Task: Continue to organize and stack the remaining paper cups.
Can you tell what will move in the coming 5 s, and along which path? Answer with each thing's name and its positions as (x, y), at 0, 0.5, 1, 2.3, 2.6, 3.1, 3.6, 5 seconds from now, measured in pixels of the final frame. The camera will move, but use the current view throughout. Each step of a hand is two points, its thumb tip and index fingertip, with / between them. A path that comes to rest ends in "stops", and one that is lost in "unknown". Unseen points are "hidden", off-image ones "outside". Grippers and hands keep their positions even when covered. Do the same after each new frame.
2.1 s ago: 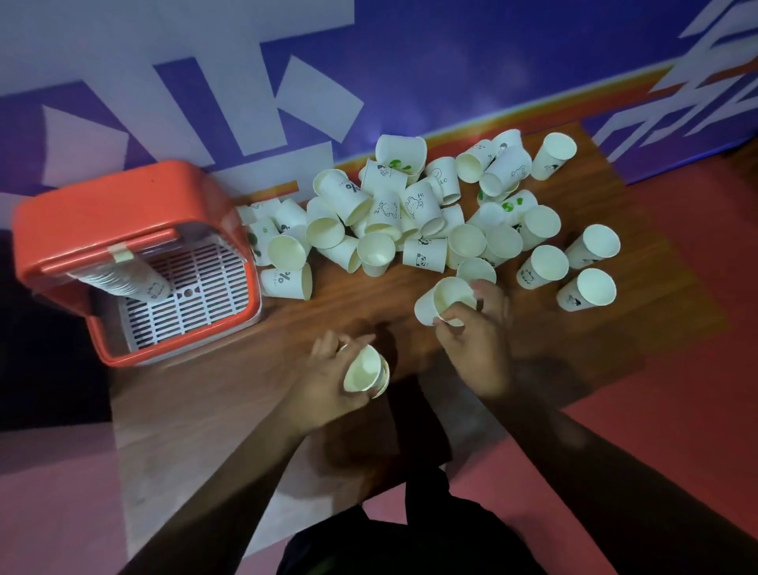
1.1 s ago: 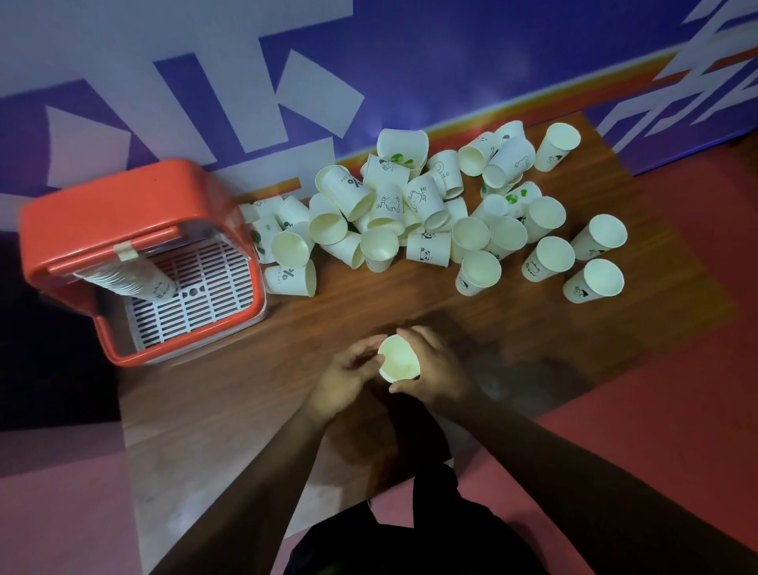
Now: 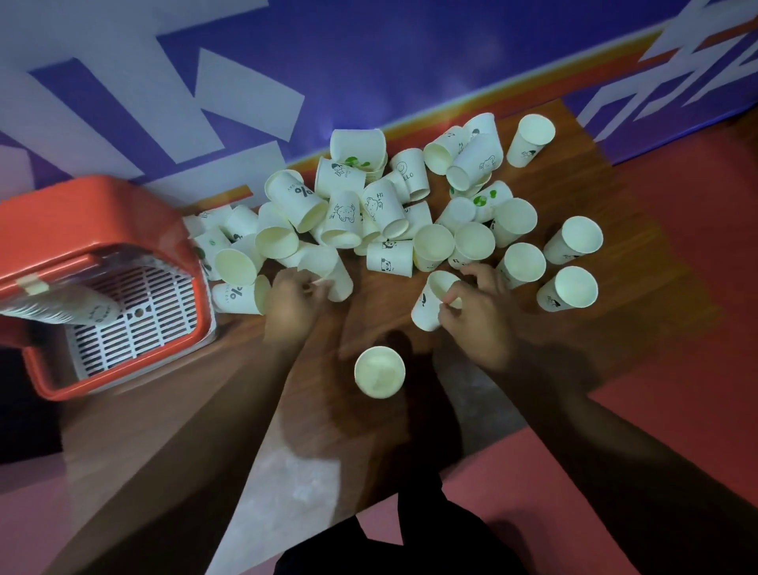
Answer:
white paper cup: (436, 300) (393, 370) hidden hidden hidden hidden hidden hidden
white paper cup: (326, 272) (290, 321) (375, 390) hidden hidden hidden hidden hidden
white printed paper cup: (520, 266) (520, 266) (520, 266) (500, 293) (478, 323) (446, 337) hidden hidden
white printed paper cup: (432, 247) (432, 247) (432, 247) (434, 246) (432, 248) (430, 225) (419, 274) hidden
white paper cup: (471, 244) (471, 244) (471, 244) (471, 244) (471, 244) (471, 244) (471, 244) (448, 337)
left hand: (328, 281)/(320, 290) (290, 319)/(256, 298) (382, 387)/(352, 337) (448, 267)/(435, 219) (433, 269)/(437, 223) (453, 246)/(428, 204) (436, 304)/(406, 244) (399, 295)/(389, 257)
right hand: (447, 311)/(450, 306) (385, 383)/(382, 342) (427, 383)/(419, 321) (513, 311)/(533, 310) (478, 345)/(472, 300) (445, 362)/(435, 305) (469, 314)/(463, 286) (455, 369)/(432, 305)

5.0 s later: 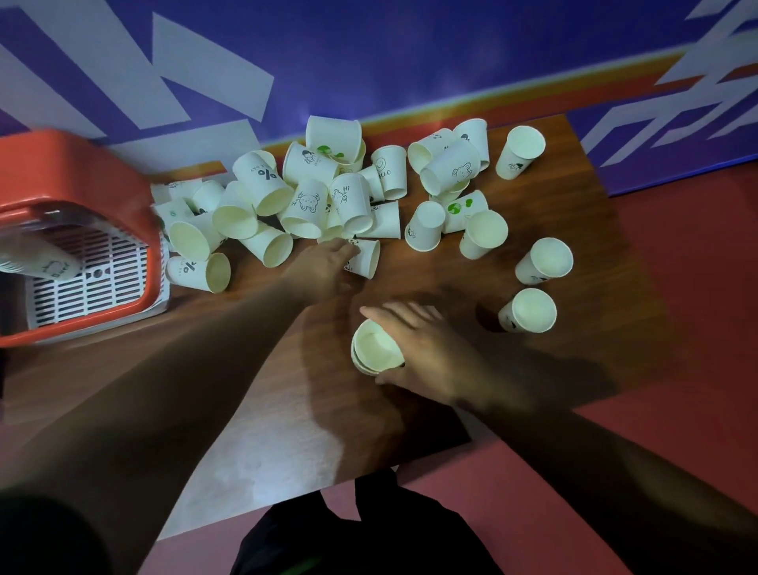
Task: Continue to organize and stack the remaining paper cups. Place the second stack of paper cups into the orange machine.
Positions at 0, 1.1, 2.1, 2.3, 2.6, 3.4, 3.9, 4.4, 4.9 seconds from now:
stack of white paper cups: (372, 352) (372, 352) (360, 365) (364, 351) (319, 358) outside (69, 270) (97, 239) (105, 237)
white printed paper cup: (360, 257) (345, 304) hidden hidden hidden hidden hidden hidden hidden
white printed paper cup: (528, 311) (475, 309) (363, 350) hidden hidden hidden hidden hidden hidden
left hand: (350, 293)/(349, 254) (355, 332)/(338, 262) (327, 350)/(352, 341) (341, 349)/(355, 339) (287, 335)/(313, 335) outside (24, 279)/(44, 261) (73, 263)/(79, 247) (68, 256)/(71, 248)
right hand: (378, 377)/(366, 308) (480, 330)/(487, 328) (353, 388)/(363, 316) (349, 375)/(367, 313) (308, 360)/(321, 330) outside (67, 303)/(87, 260) (92, 259)/(104, 237) (97, 263)/(101, 243)

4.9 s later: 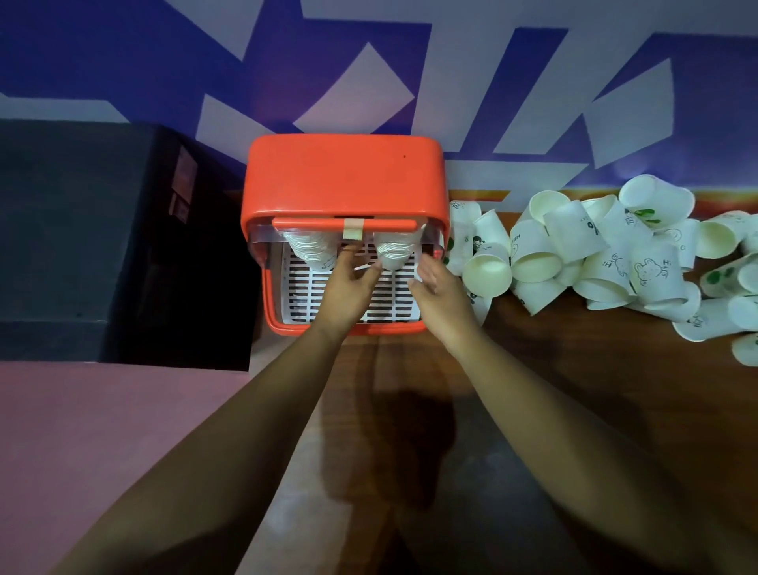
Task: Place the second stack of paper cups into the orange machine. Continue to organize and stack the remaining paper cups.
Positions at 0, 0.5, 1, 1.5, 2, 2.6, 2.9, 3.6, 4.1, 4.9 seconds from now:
white HELLO paper cup / cup stack: (534, 251) (534, 251) (541, 258) (641, 302) (607, 388) (656, 415) stops
white paper cup: (487, 272) (487, 272) (499, 269) (501, 277) (504, 276) (563, 298) (619, 379) hidden hidden hidden
paper cup with cartoon print: (656, 275) (656, 275) (656, 275) (656, 275) (656, 275) (656, 272) (654, 273) (647, 370) (619, 374) hidden
left hand: (379, 262)/(371, 251) (496, 302)/(491, 269) (509, 292)/(481, 256) (495, 285)/(489, 285) (500, 291)/(510, 265) (545, 294)/(540, 278) (592, 362)/(590, 356) (667, 381)/(646, 349) (669, 403)/(631, 349) (500, 352)/(503, 299)
right hand: (411, 279)/(409, 256) (553, 284)/(580, 243) (568, 278)/(568, 263) (649, 280)/(641, 281) (600, 375)/(596, 375) (660, 301)/(693, 285) (657, 299)/(690, 284) (669, 419)/(677, 370) (633, 420)/(651, 359) (664, 374)/(652, 344)

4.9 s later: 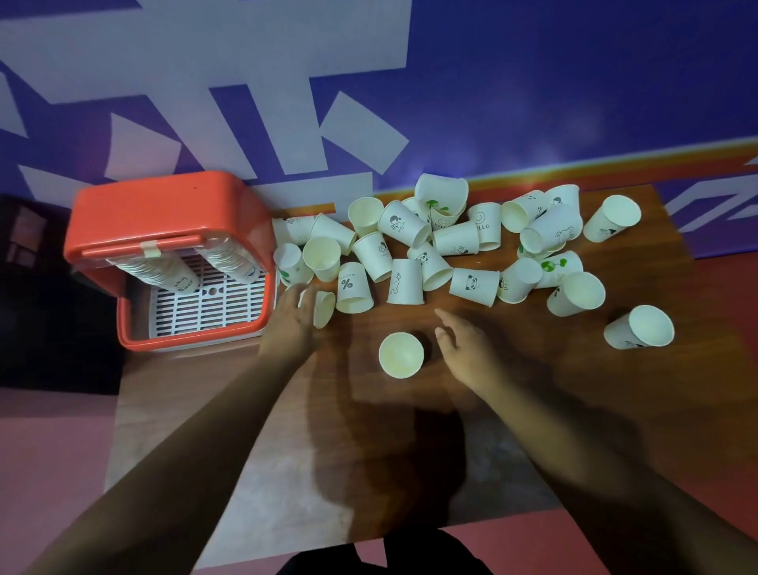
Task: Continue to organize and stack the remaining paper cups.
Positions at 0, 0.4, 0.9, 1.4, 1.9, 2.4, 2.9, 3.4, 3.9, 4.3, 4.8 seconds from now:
paper cup with percent sign: (315, 307) (315, 320) (354, 319) (406, 346) hidden hidden hidden hidden hidden hidden hidden
paper cup with panda print: (474, 286) (470, 283) (458, 303) (452, 301) (425, 325) (403, 362) hidden hidden hidden hidden hidden
paper cup with percent sign: (353, 288) (353, 288) (353, 288) (353, 288) (353, 288) (359, 283) (355, 284) (316, 298) (377, 328) (407, 366) hidden
paper cup with cartoon print: (405, 281) (405, 281) (405, 281) (405, 281) (405, 281) (405, 281) (405, 281) (384, 280) (430, 285) (443, 314) (406, 360)
left hand: (321, 335)/(316, 290) (314, 334)/(322, 295) (366, 346)/(342, 301) (413, 374)/(402, 322) (395, 375)/(376, 327) (371, 306)/(340, 287) (365, 294)/(334, 290) (329, 321)/(307, 306) (400, 354)/(390, 312) (414, 402)/(408, 340) (349, 303)/(341, 294)
right hand: (438, 328)/(437, 306) (459, 301)/(469, 268) (460, 321)/(463, 290) (454, 306)/(466, 292) (429, 338)/(441, 297) (397, 394)/(389, 328) (423, 306)/(439, 292) (375, 287)/(394, 290) (435, 292)/(443, 277) (444, 327)/(471, 296) (391, 399)/(398, 342)

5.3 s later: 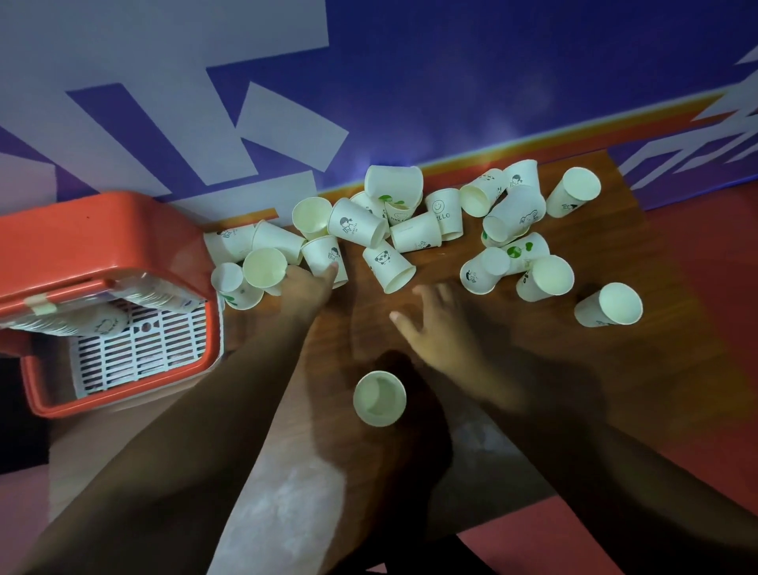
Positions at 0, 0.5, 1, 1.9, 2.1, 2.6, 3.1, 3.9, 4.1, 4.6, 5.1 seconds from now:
white HELLO paper cup / cup stack: (379, 398) (379, 398) (379, 398) (379, 398) (382, 412) (380, 421) stops
paper cup with girl print: (324, 261) (330, 271) (300, 301) (379, 390) (381, 399) hidden hidden hidden hidden hidden hidden
paper cup with panda print: (388, 267) (385, 267) (378, 273) (438, 350) (427, 365) (387, 418) hidden hidden hidden hidden hidden
paper cup with girl print: (356, 223) (356, 223) (356, 223) (356, 223) (356, 223) (356, 223) (356, 223) (363, 272) (362, 278) (373, 419) hidden
paper cup with girl print: (484, 270) (484, 270) (484, 270) (484, 270) (484, 270) (484, 270) (484, 270) (459, 287) (445, 278) (432, 331) (389, 394)
left hand: (335, 259)/(300, 271) (338, 263)/(328, 279) (293, 307)/(308, 306) (391, 435)/(364, 370) (397, 446)/(366, 379) (335, 425)/(321, 398) (335, 310)/(311, 296) (348, 271)/(344, 281) (348, 282)/(344, 293) (389, 441)/(372, 376) (396, 435)/(352, 355)
right hand: (393, 313)/(415, 290) (386, 287)/(412, 272) (369, 284)/(396, 269) (449, 347)/(467, 327) (435, 361)/(445, 325) (379, 454)/(370, 383) (457, 317)/(481, 282) (460, 290)/(468, 262) (453, 285)/(472, 279) (433, 367)/(438, 341) (410, 447)/(404, 377)

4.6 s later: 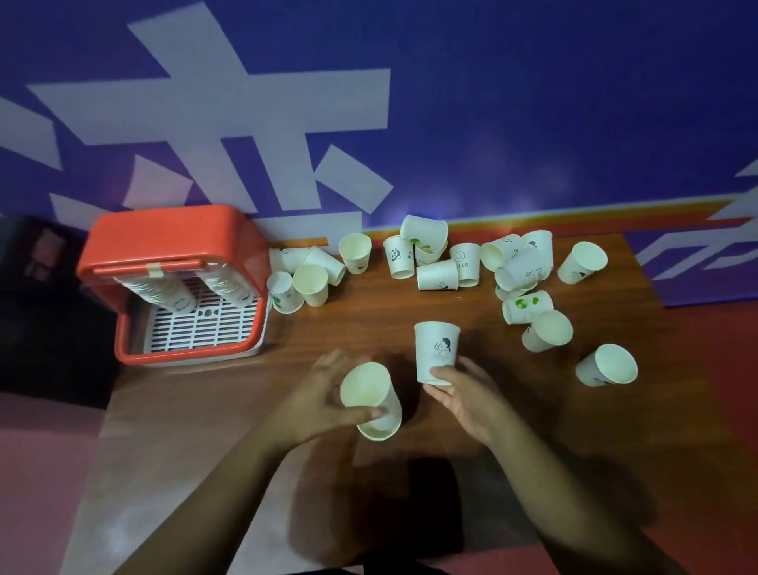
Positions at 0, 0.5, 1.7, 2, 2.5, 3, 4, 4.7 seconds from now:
white HELLO paper cup / cup stack: (379, 421) (379, 421) (423, 380) (443, 375) (449, 373) (482, 368) (468, 372) (461, 366)
paper cup with girl print: (436, 352) (388, 391) hidden hidden hidden hidden hidden hidden
white paper cup: (547, 331) (547, 331) (547, 331) (546, 329) (509, 330) hidden hidden hidden
white printed paper cup: (606, 366) (606, 366) (606, 366) (606, 366) (606, 366) (607, 361) (603, 328) hidden
paper cup with green leaves: (527, 307) (527, 307) (527, 307) (527, 307) (527, 307) (527, 307) (527, 307) (536, 331)
left hand: (380, 414)/(376, 365) (386, 408)/(364, 348) (441, 374)/(421, 343) (461, 368)/(442, 342) (474, 378)/(458, 338) (501, 379)/(493, 334) (491, 384)/(473, 339) (477, 377)/(466, 333)
right hand: (429, 375)/(439, 360) (397, 431)/(403, 378) (455, 377)/(452, 367) (544, 340)/(560, 324) (541, 329)/(542, 326) (594, 356)/(611, 354) (621, 338)/(621, 337) (558, 341)/(563, 344)

